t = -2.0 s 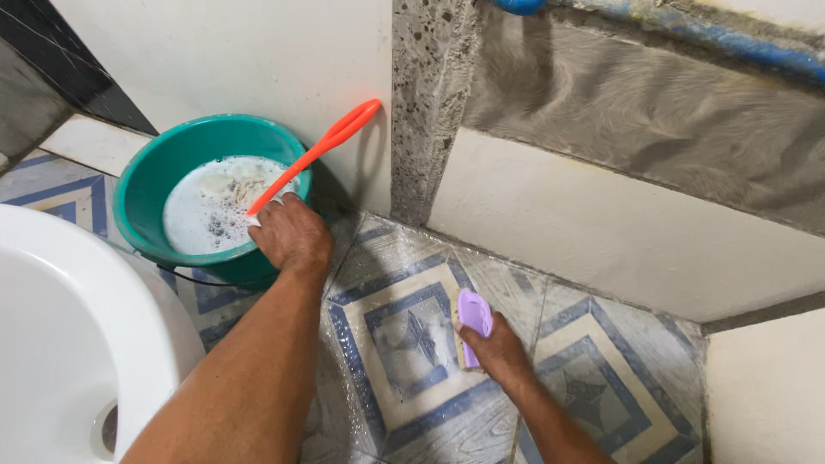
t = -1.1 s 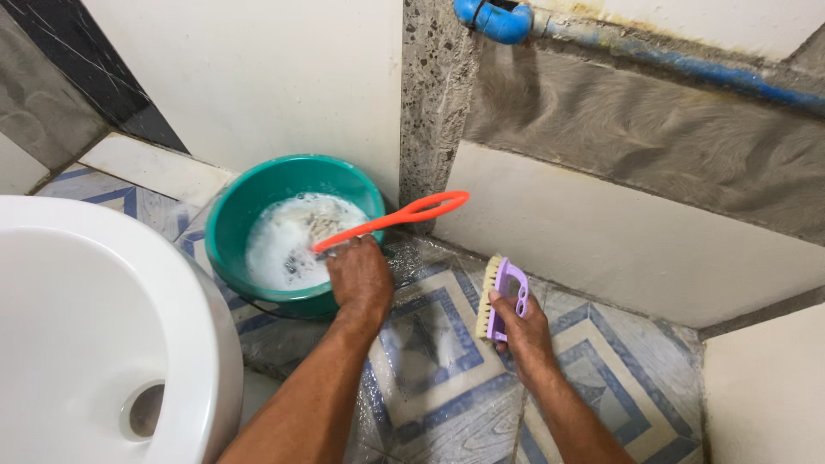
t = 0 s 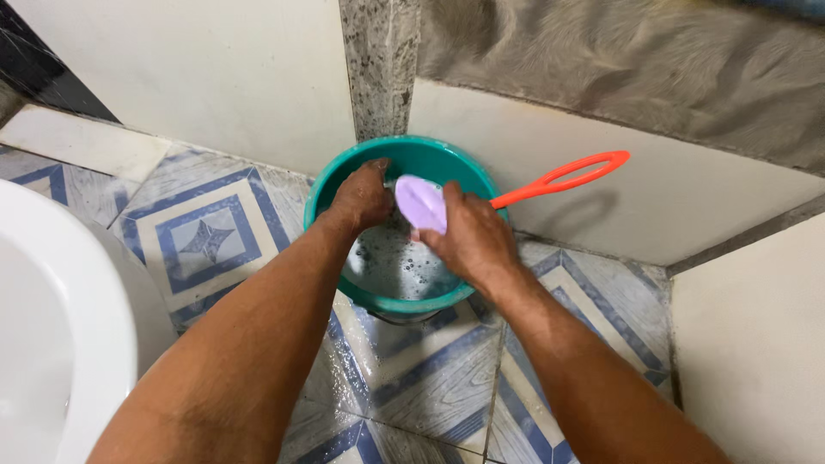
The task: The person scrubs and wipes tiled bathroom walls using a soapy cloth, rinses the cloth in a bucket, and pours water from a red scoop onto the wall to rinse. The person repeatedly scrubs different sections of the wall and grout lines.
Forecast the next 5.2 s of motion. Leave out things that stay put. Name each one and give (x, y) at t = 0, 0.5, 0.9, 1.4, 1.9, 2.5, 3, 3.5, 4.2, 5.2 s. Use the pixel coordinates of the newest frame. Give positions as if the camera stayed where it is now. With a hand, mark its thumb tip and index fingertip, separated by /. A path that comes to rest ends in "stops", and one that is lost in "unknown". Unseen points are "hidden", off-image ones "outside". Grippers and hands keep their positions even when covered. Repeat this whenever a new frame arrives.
purple scrub brush: (421, 206) (406, 317) stops
white cleaning cloth: (338, 198) (392, 208) (397, 147) (524, 109) hidden hidden hidden hidden hidden hidden
left hand: (387, 191)/(384, 159) (377, 215)/(377, 207) (393, 147)/(404, 158) (495, 159)/(479, 135) (657, 123)/(674, 75) outside outside outside outside unknown
right hand: (421, 236)/(449, 197) (423, 227)/(433, 228) (441, 144)/(450, 142) (502, 142)/(486, 145) (690, 145)/(695, 123) outside outside outside unknown

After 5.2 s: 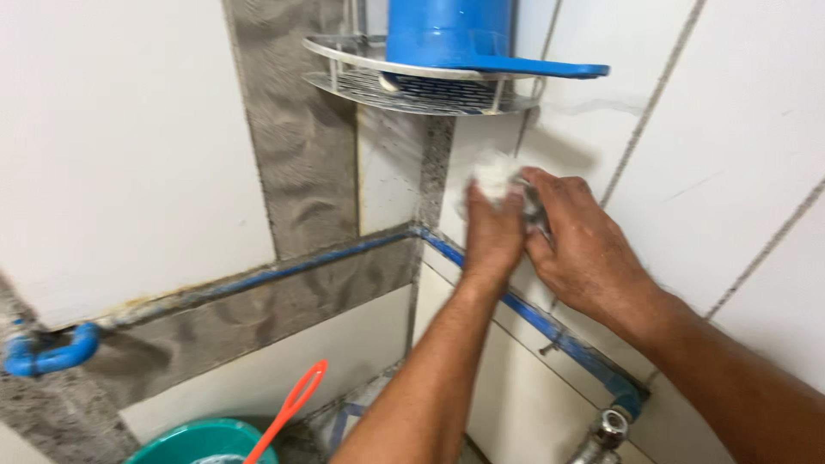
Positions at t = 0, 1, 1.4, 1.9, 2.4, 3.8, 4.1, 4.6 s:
white cleaning cloth: (500, 187) (215, 399) outside outside (157, 381) outside (41, 236) outside
left hand: (517, 187)/(477, 172) (228, 380)/(229, 375) outside outside (171, 381)/(148, 386) outside outside outside
right hand: (534, 230)/(524, 181) (255, 403)/(254, 391) outside/(235, 452) outside (194, 378)/(199, 394) outside (22, 298)/(3, 255) outside

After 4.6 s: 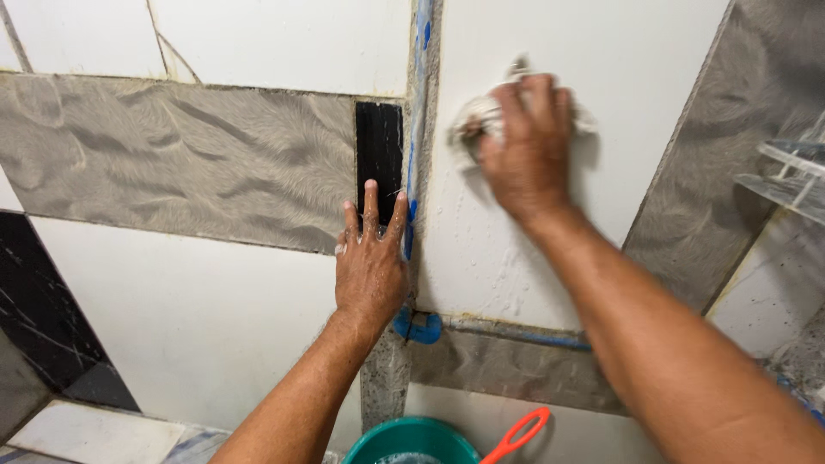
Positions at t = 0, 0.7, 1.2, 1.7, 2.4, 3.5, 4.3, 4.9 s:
white cleaning cloth: (509, 116) (528, 218) (558, 255) (566, 258) (586, 172) (574, 183) outside outside
left hand: (383, 258)/(401, 197) (414, 301)/(398, 231) (413, 302)/(399, 236) (413, 301)/(398, 235) (418, 307)/(400, 240) (496, 74)/outside (498, 54)/outside (490, 67)/outside
right hand: (484, 146)/(495, 112) (520, 237)/(530, 210) (558, 263)/(570, 239) (568, 264)/(587, 230) (572, 184)/(589, 142) (568, 193)/(565, 144) outside outside

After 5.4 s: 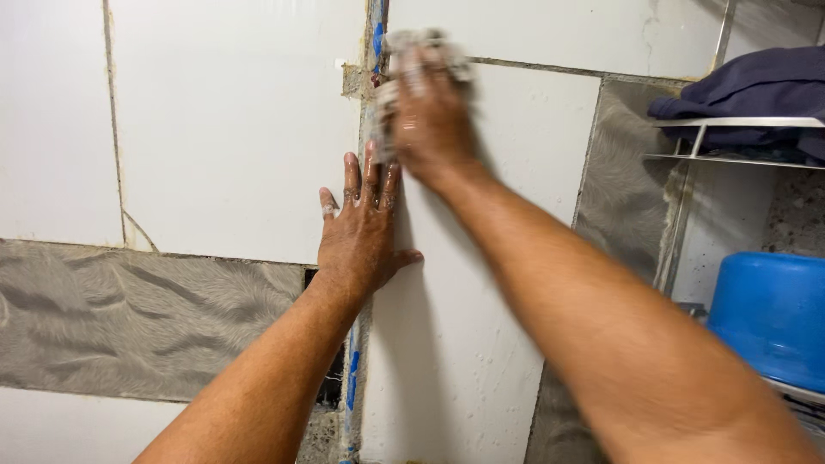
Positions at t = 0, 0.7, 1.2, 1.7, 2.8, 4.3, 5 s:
white cleaning cloth: (419, 77) (485, 14) (534, 92) (456, 137) (557, 126) (531, 190) (554, 60)
left hand: (419, 264)/(389, 164) (415, 265)/(384, 162) (411, 266)/(384, 163) (407, 242)/(380, 137) (402, 240)/(370, 132) (411, 259)/(373, 150) (414, 157)/(382, 80)
right hand: (405, 87)/(407, 35) (460, 42)/outside (512, 104)/(526, 51) (453, 152)/(453, 111) (532, 153)/(558, 102) (521, 208)/(546, 156) (534, 81)/(537, 26)

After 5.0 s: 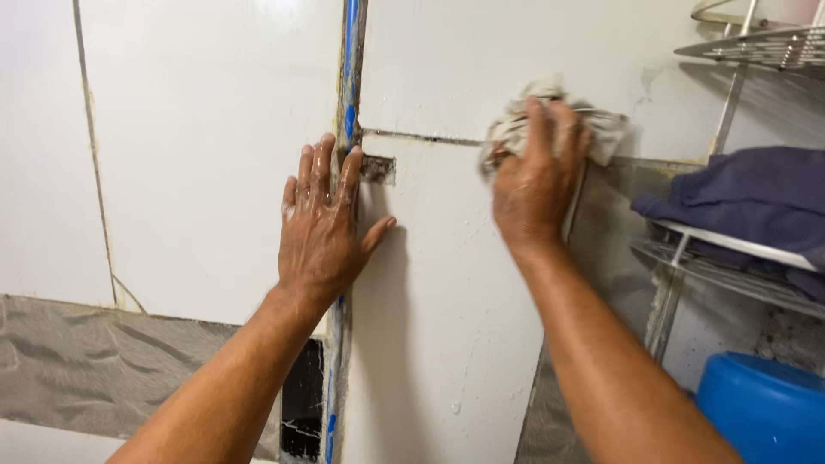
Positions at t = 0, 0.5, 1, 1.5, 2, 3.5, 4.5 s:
white cleaning cloth: (548, 131) (443, 144) (446, 137) (620, 89) (403, 104) (563, 130) (586, 91)
left hand: (391, 228)/(354, 154) (385, 121)/(375, 63) (374, 122)/(359, 67) (373, 116)/(354, 60) (348, 107)/(352, 55) (340, 102)/(339, 46) (351, 107)/(345, 48)
right hand: (527, 152)/(528, 96) (448, 172)/(438, 114) (470, 164)/(434, 111) (604, 117)/(623, 54) (419, 130)/(407, 76) (540, 141)/(571, 103) (563, 99)/(605, 67)

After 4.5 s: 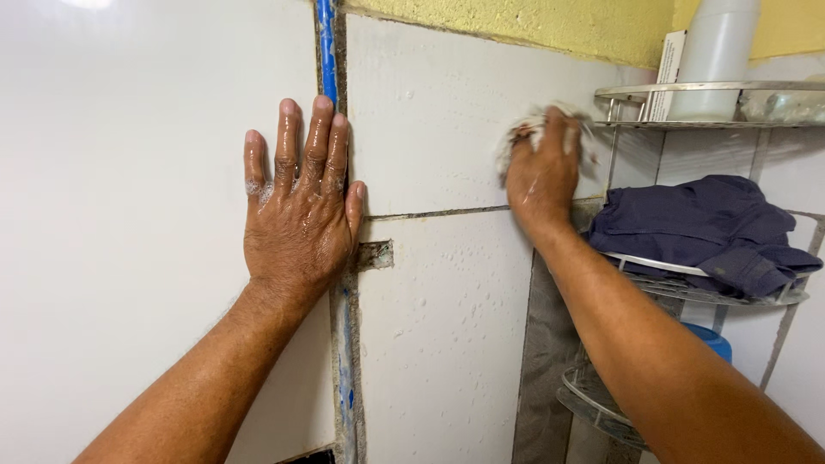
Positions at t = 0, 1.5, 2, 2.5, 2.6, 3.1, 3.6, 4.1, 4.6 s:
white cleaning cloth: (544, 138) (211, 229) outside (249, 73) (73, 44) outside (98, 401) (171, 239) (237, 425)
left hand: (357, 185)/(339, 116) (118, 227)/(72, 146) outside outside outside outside outside (70, 342)/(14, 275) outside/(179, 417)
right hand: (528, 146)/(554, 117) (231, 260)/(186, 196) outside (245, 110)/(220, 28) (86, 84)/outside outside (116, 458)/(60, 400) (172, 288)/(128, 220) outside/(207, 421)

